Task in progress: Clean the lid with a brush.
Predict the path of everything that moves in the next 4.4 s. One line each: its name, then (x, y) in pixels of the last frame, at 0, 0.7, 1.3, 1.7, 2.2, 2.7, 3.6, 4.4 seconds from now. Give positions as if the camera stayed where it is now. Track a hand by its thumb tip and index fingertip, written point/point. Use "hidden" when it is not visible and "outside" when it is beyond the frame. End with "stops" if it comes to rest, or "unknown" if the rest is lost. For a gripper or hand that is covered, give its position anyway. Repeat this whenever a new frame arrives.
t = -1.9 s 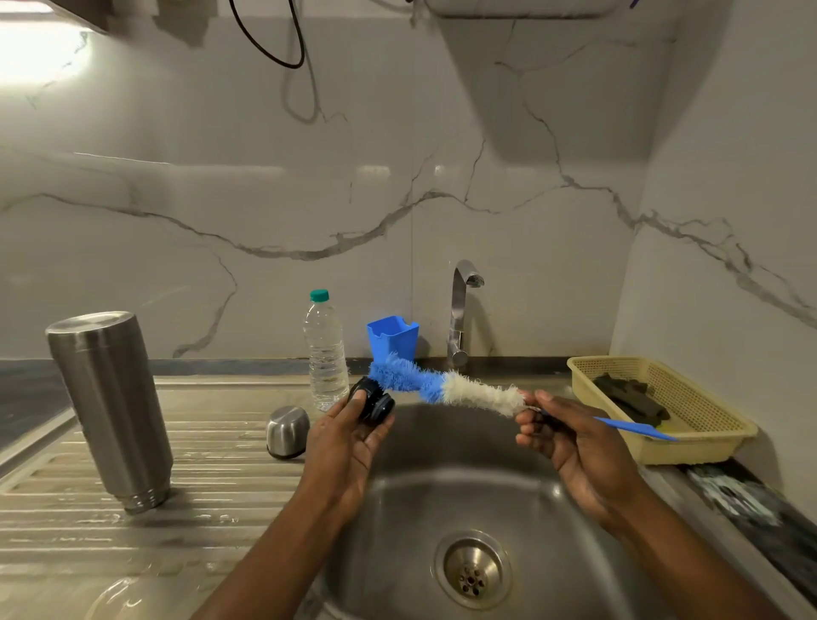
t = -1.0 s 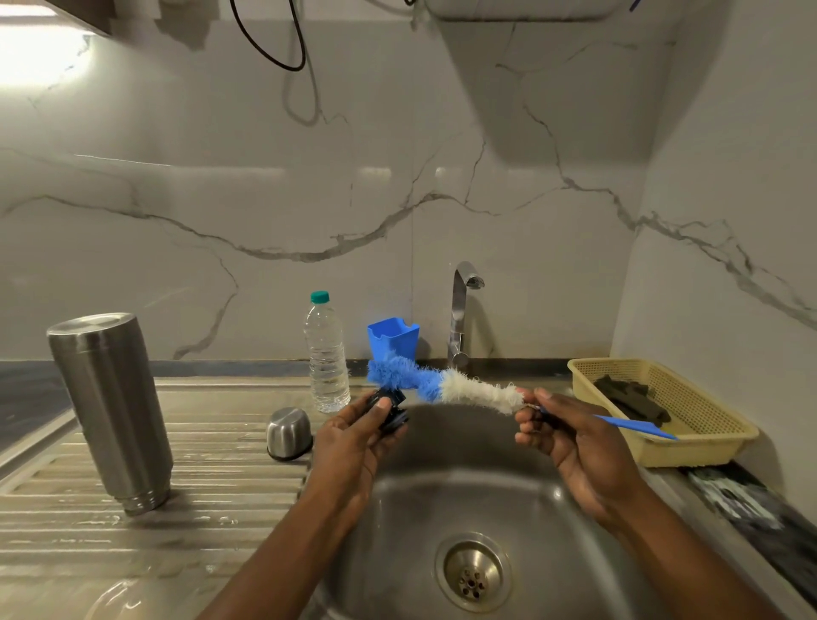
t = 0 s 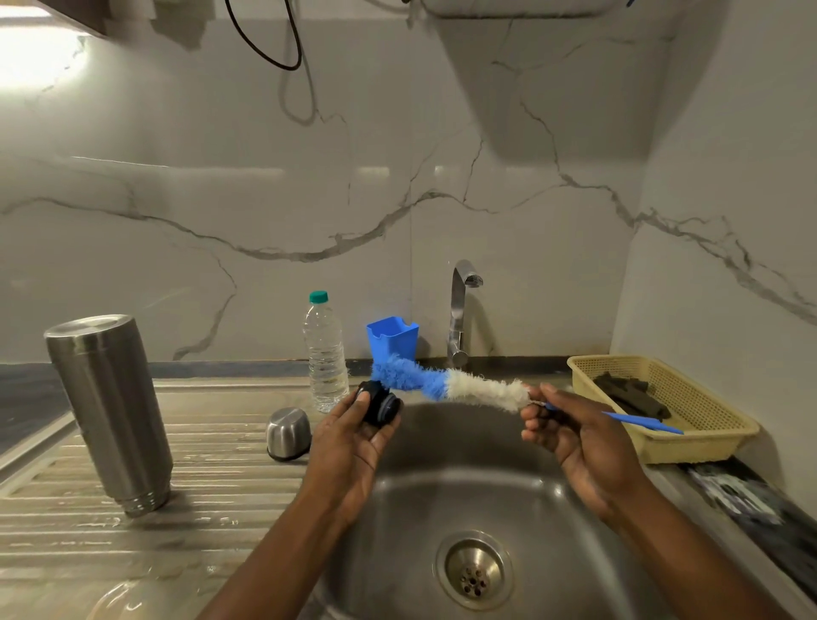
blue and white bottle brush: (486, 391) (489, 396) (482, 398) (474, 402) (481, 401) (486, 402) (481, 394) (471, 402)
black plastic flask lid: (379, 403) (370, 401) (375, 404) (376, 410) (379, 408) (375, 399) (371, 408) (394, 417)
left hand: (367, 402)/(375, 391) (360, 402)/(363, 391) (371, 406)/(374, 402) (373, 414)/(374, 407) (372, 411)/(374, 404) (374, 409)/(370, 398) (359, 402)/(370, 408) (386, 414)/(388, 418)
right hand: (547, 390)/(524, 393) (548, 393)/(526, 395) (537, 398)/(515, 396) (530, 403)/(506, 400) (537, 400)/(512, 398) (538, 396)/(514, 401) (544, 393)/(516, 389) (522, 408)/(496, 401)

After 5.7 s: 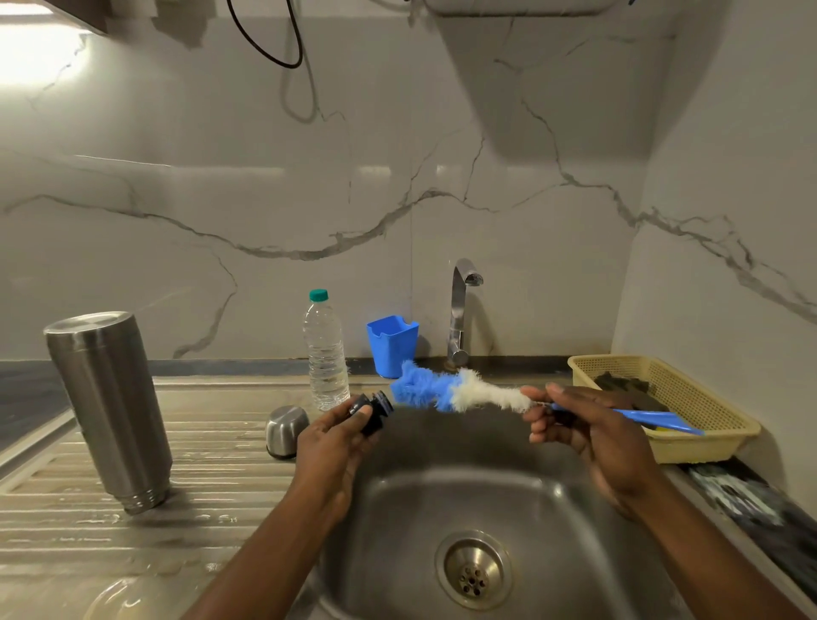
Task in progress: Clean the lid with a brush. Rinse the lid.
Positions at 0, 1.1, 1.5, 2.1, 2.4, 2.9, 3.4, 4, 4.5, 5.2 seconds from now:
blue and white bottle brush: (495, 396) (465, 314) (404, 267) (397, 301) stops
black plastic flask lid: (373, 412) (372, 407) (372, 408) (374, 411) (373, 410) (380, 412) (457, 400) (484, 382) (473, 398) (469, 412)
left hand: (368, 415)/(368, 402) (360, 406)/(363, 402) (363, 405)/(365, 397) (365, 405)/(366, 398) (364, 405)/(365, 398) (372, 412)/(372, 403) (451, 383)/(442, 389) (466, 328)/(463, 330) (445, 373)/(452, 382) (455, 425)/(476, 406)
right hand: (553, 391)/(526, 395) (499, 290)/(483, 302) (415, 230)/(412, 245) (393, 276)/(400, 277) (402, 249)/(419, 251) (455, 383)/(450, 376) (448, 412)/(455, 373) (466, 390)/(487, 367) (458, 406)/(470, 380) (469, 401)/(467, 397)

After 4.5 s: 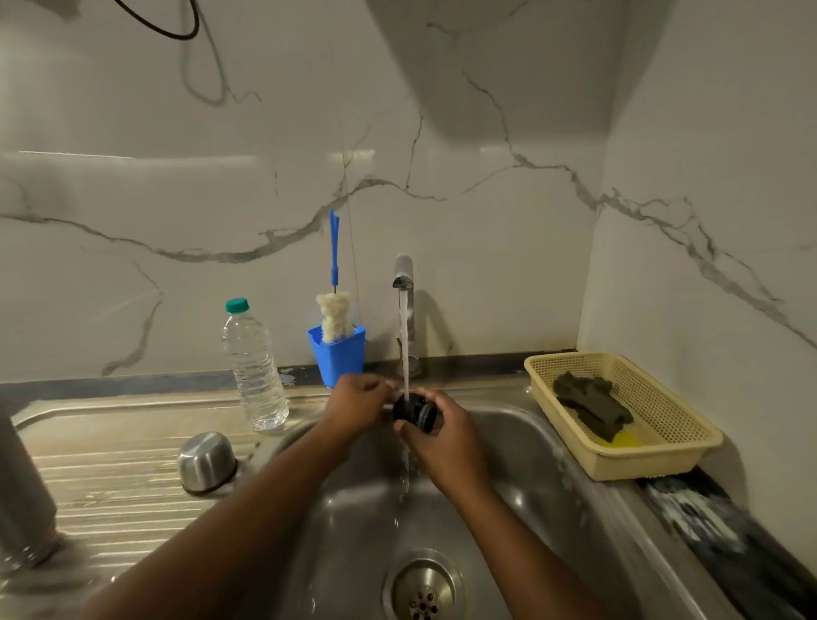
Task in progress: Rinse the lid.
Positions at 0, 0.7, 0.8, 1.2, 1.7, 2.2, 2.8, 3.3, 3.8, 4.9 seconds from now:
black plastic flask lid: (416, 412) (410, 429) (412, 428) (412, 428) (400, 429) (413, 427) (404, 425) (406, 435) (416, 428) (404, 427)
left hand: (387, 384)/(396, 393) (393, 446)/(416, 424) (392, 445)/(415, 423) (388, 434)/(400, 416) (394, 438)/(404, 422) (396, 442)/(408, 425) (396, 435)/(397, 411) (390, 431)/(388, 409) (392, 433)/(411, 421) (380, 430)/(396, 440)
right hand: (398, 423)/(413, 391) (410, 417)/(412, 409) (411, 420)/(420, 405) (415, 414)/(415, 407) (408, 420)/(410, 412) (412, 422)/(421, 399) (414, 418)/(411, 391) (394, 453)/(407, 408) (407, 445)/(417, 407) (401, 434)/(415, 400)

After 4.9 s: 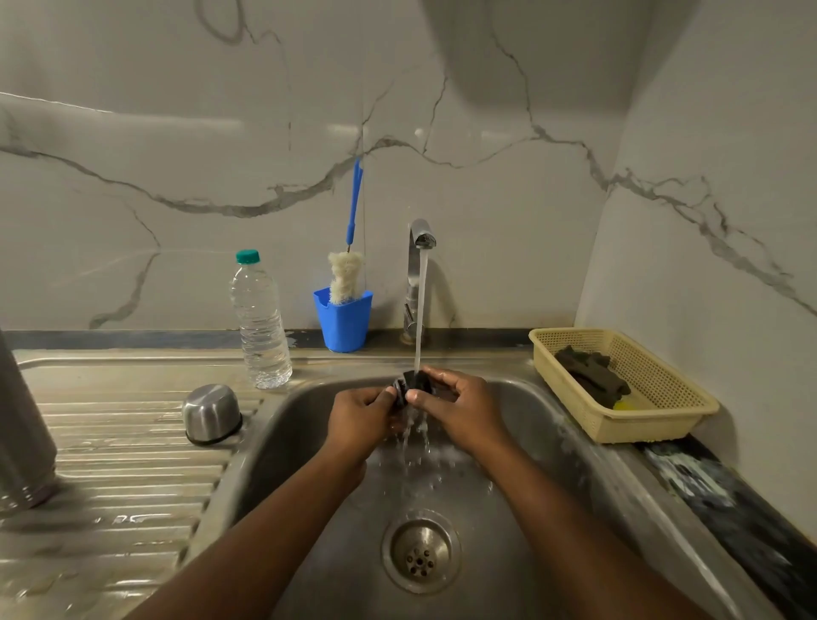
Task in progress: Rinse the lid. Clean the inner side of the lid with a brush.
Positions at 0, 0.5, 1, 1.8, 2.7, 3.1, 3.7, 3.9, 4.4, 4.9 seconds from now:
black plastic flask lid: (412, 389) (418, 390) (456, 372) (440, 364) (141, 440) (117, 469) (111, 472) stops
steel cup-shaped flask lid: (212, 414) (212, 414) (212, 414) (212, 414) (212, 414) (212, 414) (221, 410) (221, 411) (336, 379) (341, 383)
left hand: (389, 390)/(405, 400) (380, 384)/(384, 390) (395, 312)/(401, 314) (453, 364)/(433, 355) (164, 441)/(144, 417) (141, 468)/(117, 441) (224, 412)/(195, 394) (222, 433)/(194, 407) (352, 411)/(319, 375) (354, 406)/(329, 374)
right hand: (411, 394)/(423, 364) (409, 390)/(421, 366) (443, 366)/(462, 343) (412, 374)/(436, 336) (364, 446)/(359, 433) (365, 449)/(359, 438) (367, 447)/(361, 438) (367, 447)/(361, 439) (377, 423)/(371, 415) (402, 353)/(394, 345)

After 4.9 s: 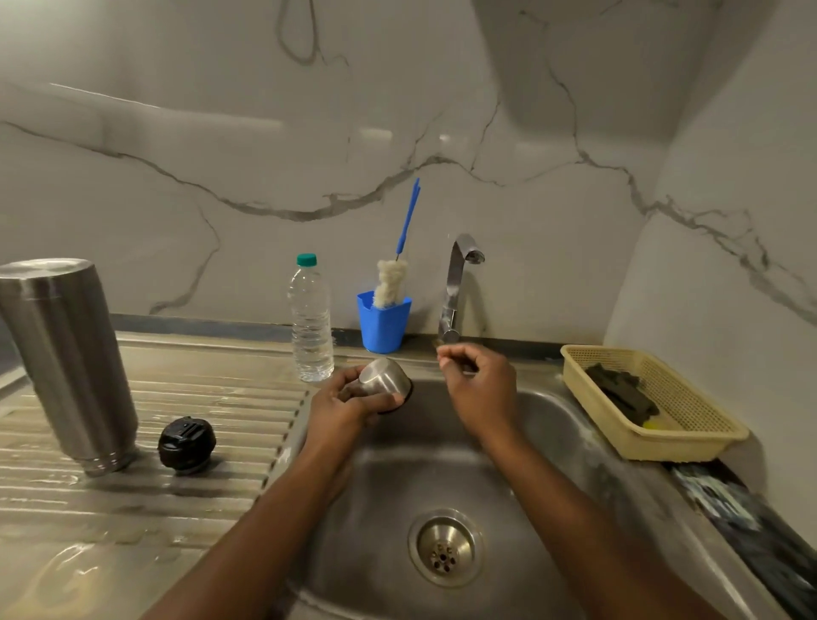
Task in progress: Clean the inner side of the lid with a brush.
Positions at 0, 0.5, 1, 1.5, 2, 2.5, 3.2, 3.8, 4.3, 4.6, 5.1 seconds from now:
blue and white bottle brush: (392, 270) (392, 266) (406, 233) (411, 226) (456, 259) (476, 365) (479, 371) (473, 371) (482, 370) (480, 370) (468, 370)
steel cup-shaped flask lid: (386, 382) (385, 379) (384, 378) (384, 378) (370, 375) (366, 378) (378, 380) (376, 378) (369, 369) (367, 367) (361, 368)
left hand: (399, 404)/(377, 373) (395, 395)/(372, 367) (397, 399)/(374, 368) (397, 393)/(374, 368) (389, 390)/(360, 359) (392, 391)/(363, 353) (401, 395)/(380, 359) (376, 375)/(381, 374) (365, 369)/(375, 369) (359, 365)/(371, 364) (352, 362)/(367, 364)
right hand: (444, 358)/(437, 351) (384, 243)/(402, 246) (415, 200)/(421, 213) (426, 199)/(427, 225) (491, 242)/(477, 255) (532, 362)/(509, 364) (534, 377)/(514, 375) (533, 379)/(511, 377) (541, 377)/(520, 375) (538, 377)/(518, 375) (523, 382)/(504, 380)

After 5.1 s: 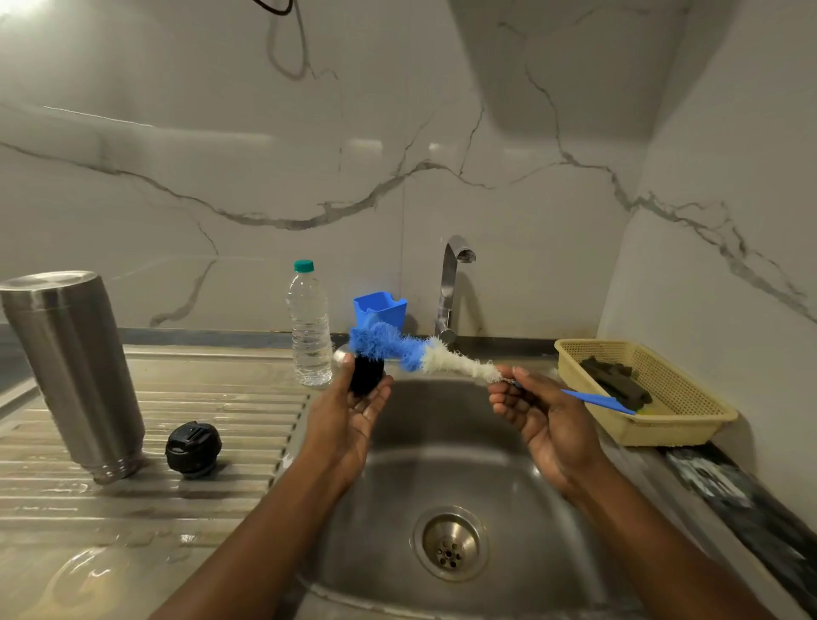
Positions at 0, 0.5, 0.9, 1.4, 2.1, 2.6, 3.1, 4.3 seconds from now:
steel cup-shaped flask lid: (360, 369) (360, 366) (363, 362) (372, 366) (376, 372) (360, 374) (369, 371) (361, 368)
left hand: (351, 363)/(366, 365) (352, 362)/(366, 362) (356, 365)/(368, 362) (363, 372)/(372, 365) (371, 374)/(376, 365) (356, 365)/(363, 362) (364, 366)/(372, 363) (355, 358)/(364, 359)

